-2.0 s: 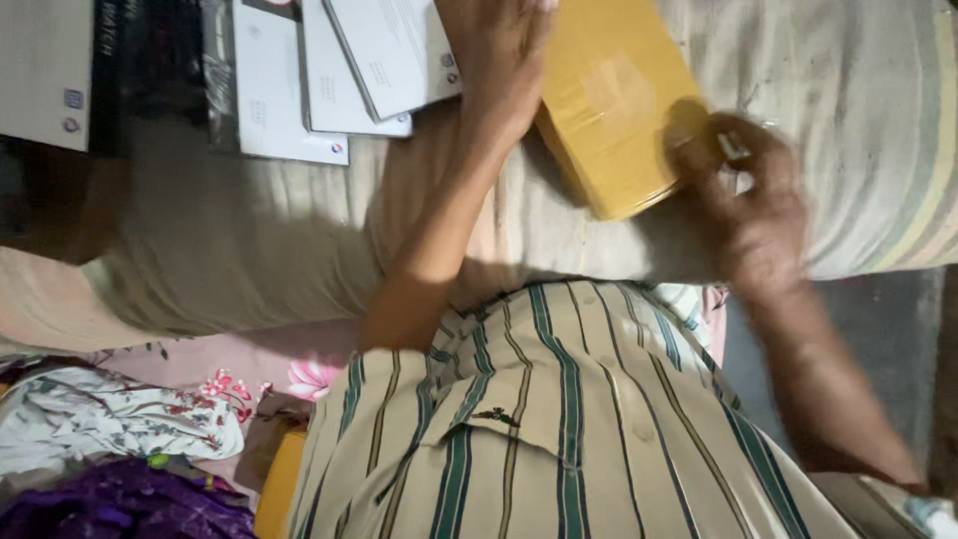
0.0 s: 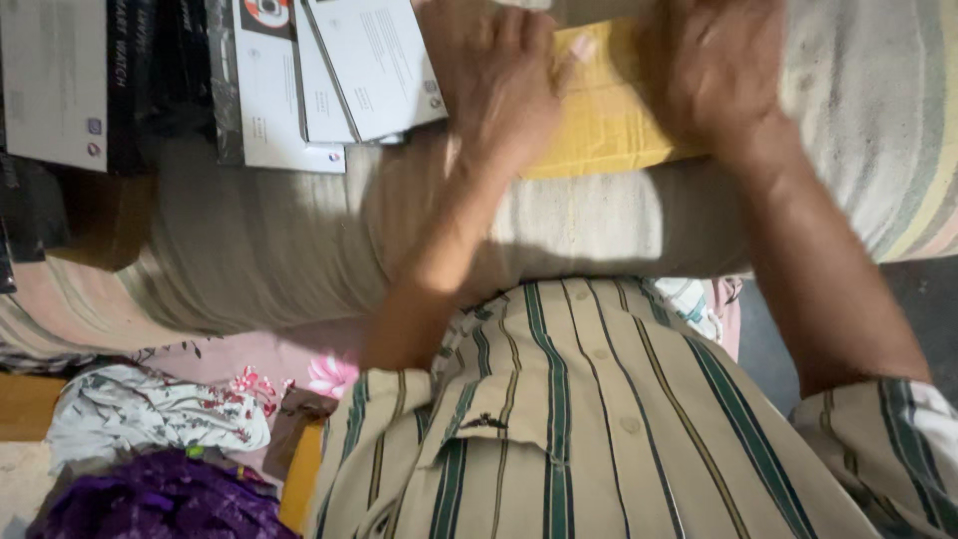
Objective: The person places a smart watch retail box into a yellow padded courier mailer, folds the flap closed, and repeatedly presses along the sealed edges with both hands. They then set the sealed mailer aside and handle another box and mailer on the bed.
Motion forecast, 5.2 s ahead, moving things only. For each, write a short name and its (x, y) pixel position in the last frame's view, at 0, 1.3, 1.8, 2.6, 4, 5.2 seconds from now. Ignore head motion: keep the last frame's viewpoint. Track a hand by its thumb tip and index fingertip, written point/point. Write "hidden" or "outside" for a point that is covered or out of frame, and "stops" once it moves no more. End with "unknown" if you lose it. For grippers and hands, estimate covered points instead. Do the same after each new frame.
yellow taped cardboard mailer: (636, 96) (595, 123) (589, 112) (590, 107) (591, 114) (591, 115)
left hand: (585, 52)/(547, 22) (569, 213)/(564, 116) (558, 191)/(565, 106) (571, 110)/(553, 60) (560, 53)/(552, 45) (556, 45)/(541, 55)
right hand: (645, 44)/(667, 5) (607, 211)/(605, 99) (615, 177)/(601, 107) (589, 132)/(592, 58) (585, 57)/(596, 55) (593, 59)/(605, 60)

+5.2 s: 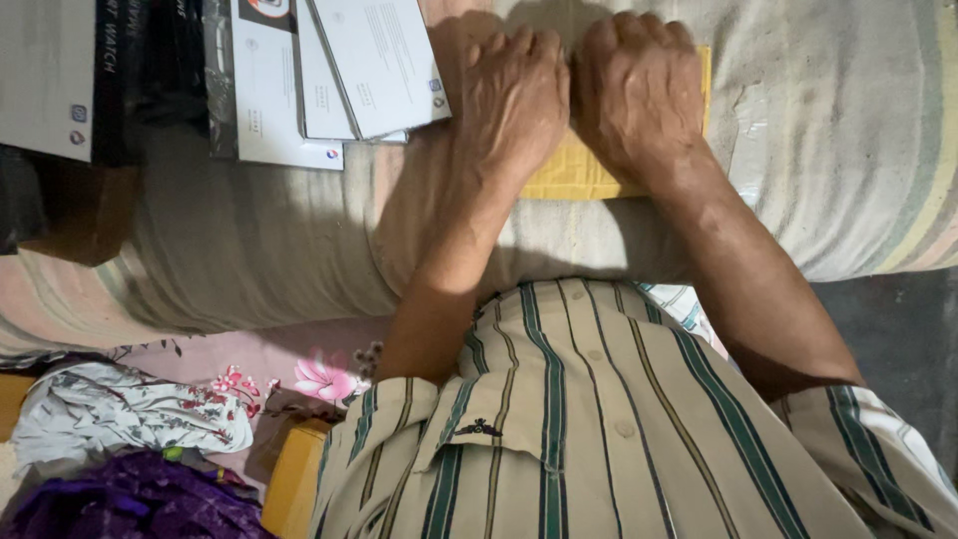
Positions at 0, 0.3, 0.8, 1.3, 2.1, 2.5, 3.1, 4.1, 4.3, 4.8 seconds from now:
yellow taped cardboard mailer: (593, 120) (593, 119) (592, 122) (592, 137) (588, 144) (590, 144) (589, 133) (586, 137) (593, 139) (637, 59)
left hand: (561, 49)/(545, 58) (556, 61)/(543, 61) (555, 90)/(548, 64) (554, 80)/(542, 81) (571, 239)/(573, 110) (549, 235)/(543, 126) (530, 174)/(485, 109) (558, 99)/(549, 67) (530, 107)/(504, 63) (549, 126)/(483, 29)
right hand: (597, 64)/(609, 66) (579, 73)/(600, 64) (585, 92)/(596, 74) (579, 86)/(599, 86) (557, 236)/(589, 107) (587, 224)/(625, 103) (615, 177)/(653, 94) (581, 129)/(594, 60) (620, 98)/(656, 42) (747, 94)/(784, 7)

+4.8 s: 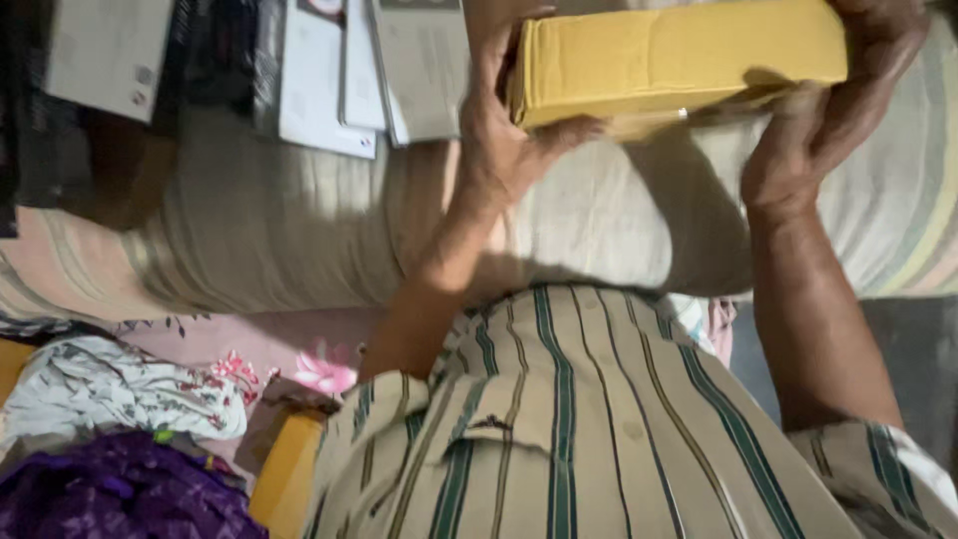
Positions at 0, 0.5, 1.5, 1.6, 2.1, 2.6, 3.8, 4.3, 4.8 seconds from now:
yellow taped cardboard mailer: (677, 67) (604, 211) (641, 113) (635, 108) (631, 109) (642, 109) (607, 106) (636, 137) (644, 142)
left hand: (589, 124)/(533, 30) (589, 151)/(571, 148) (618, 200)/(597, 83) (621, 196)/(604, 71) (611, 97)/(599, 40) (602, 109)/(553, 37) (559, 63)/(506, 30) (580, 123)/(545, 63) (608, 118)/(594, 54)
right hand: (778, 107)/(816, 31) (601, 166)/(614, 123) (640, 97)/(687, 23) (616, 89)/(656, 21) (618, 102)/(650, 26) (679, 110)/(749, 47) (644, 171)/(655, 121) (602, 107)/(639, 39) (676, 107)/(736, 34)

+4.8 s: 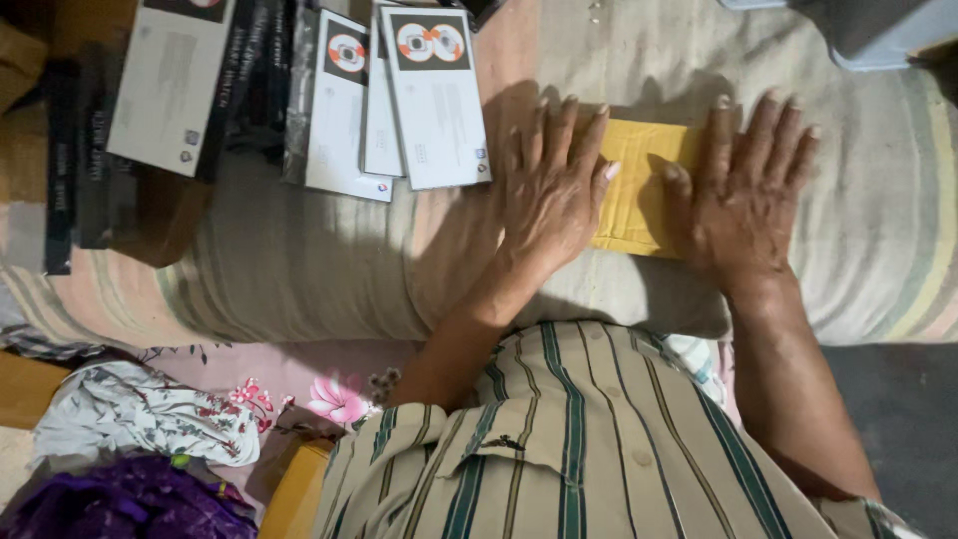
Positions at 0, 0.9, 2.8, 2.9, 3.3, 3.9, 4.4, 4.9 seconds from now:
left hand: (610, 166)/(596, 109) (593, 147)/(580, 97) unknown
right hand: (671, 158)/(727, 92) (648, 167)/(678, 102) (614, 254)/(615, 228) (630, 257)/(634, 233) (782, 256)/(788, 250) (708, 191)/(694, 157) (660, 158)/(664, 131) (666, 119)/(687, 97)

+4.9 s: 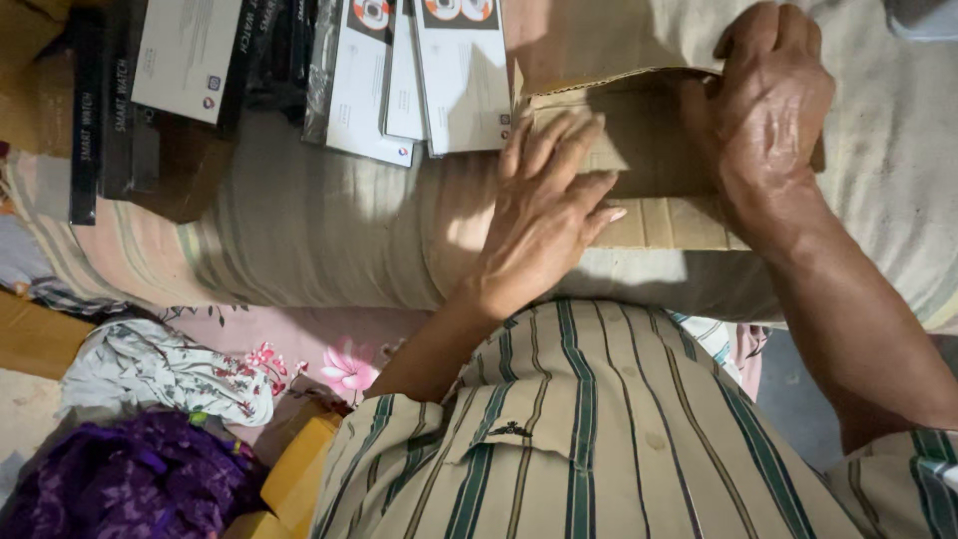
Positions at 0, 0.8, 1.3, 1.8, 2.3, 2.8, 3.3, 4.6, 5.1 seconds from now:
darker yellow cardboard mailer: (651, 142) (644, 108) (644, 109) (648, 109) (663, 107) (650, 126) (669, 120) (646, 125) (644, 117)
black and white smart watch box: (464, 63) (464, 63) (473, 66) (496, 52) (712, 57) (666, 72) (661, 95) (636, 85) (636, 85)
left hand: (623, 218)/(605, 184) (518, 142)/(491, 101) (488, 123)/(415, 81) (494, 83)/(476, 100) (628, 168)/(569, 79) (620, 175)/(548, 76) (610, 147)/(652, 90) (590, 167)/(547, 83) (596, 121)/(555, 60)
right hand: (709, 86)/(735, 62) (609, 177)/(664, 9) (615, 180)/(664, 15) (608, 178)/(670, 5) (761, 43)/(744, 29) (693, 76)/(674, 89) (681, 184)/(690, 165) (695, 145)/(733, 107) (719, 128)/(763, 97)

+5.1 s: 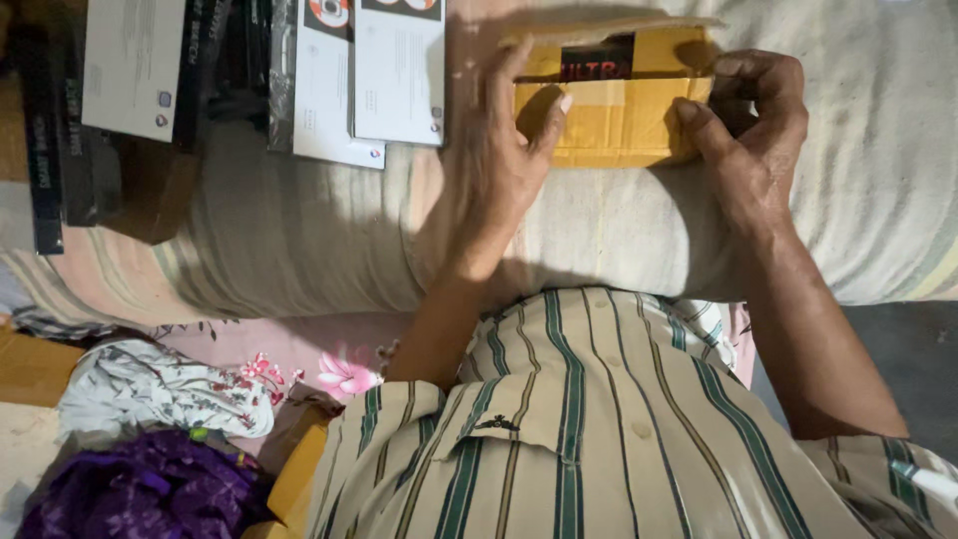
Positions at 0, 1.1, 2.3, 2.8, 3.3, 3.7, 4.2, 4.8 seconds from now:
darker yellow cardboard mailer: (614, 99) (661, 108) (651, 110) stops
piece of clear tape: hidden hidden hidden hidden hidden outside outside (761, 5)
left hand: (565, 106)/(517, 47) (630, 50)/(617, 7) outside outside outside outside outside outside/(705, 3)
right hand: (690, 105)/(731, 71) (645, 193)/(694, 140) unknown

